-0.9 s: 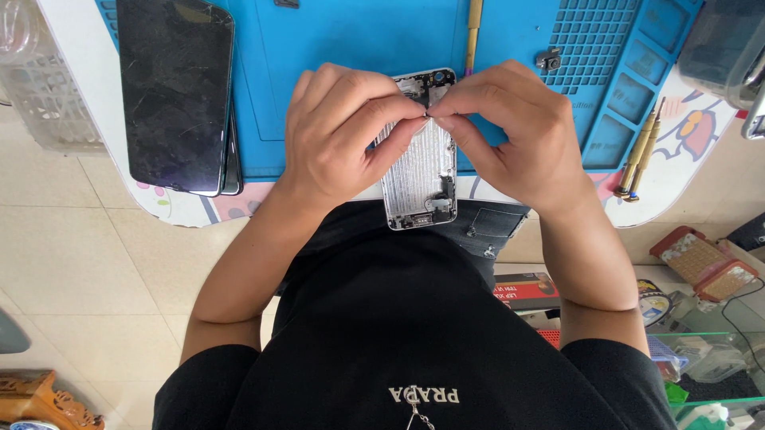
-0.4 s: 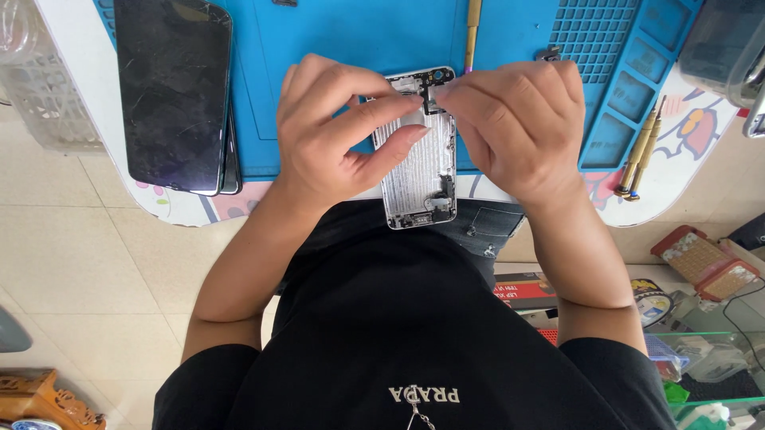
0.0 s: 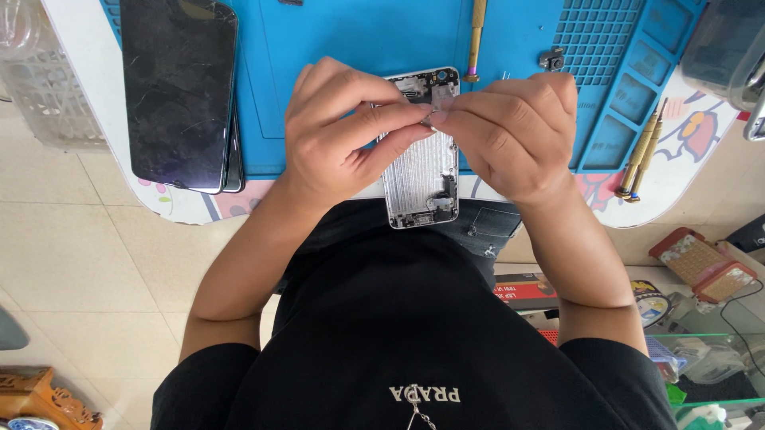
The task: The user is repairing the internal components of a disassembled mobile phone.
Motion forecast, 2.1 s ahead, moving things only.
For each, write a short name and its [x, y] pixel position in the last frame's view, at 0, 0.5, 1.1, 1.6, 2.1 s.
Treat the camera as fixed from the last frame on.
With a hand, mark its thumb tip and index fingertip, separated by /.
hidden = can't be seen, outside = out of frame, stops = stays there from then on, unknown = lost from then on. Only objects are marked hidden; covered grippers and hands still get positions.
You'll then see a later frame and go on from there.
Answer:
small black flex cable: [429, 117] [431, 116] [429, 105] stops
left hand: [433, 132]/[421, 110] [433, 135]/[423, 110] [391, 125]/[415, 100] [395, 118]/[409, 88] [389, 120]/[418, 91]
right hand: [446, 115]/[441, 114] [439, 114]/[451, 111] [464, 91]/[456, 88] [471, 92]/[456, 83] [468, 94]/[453, 76]

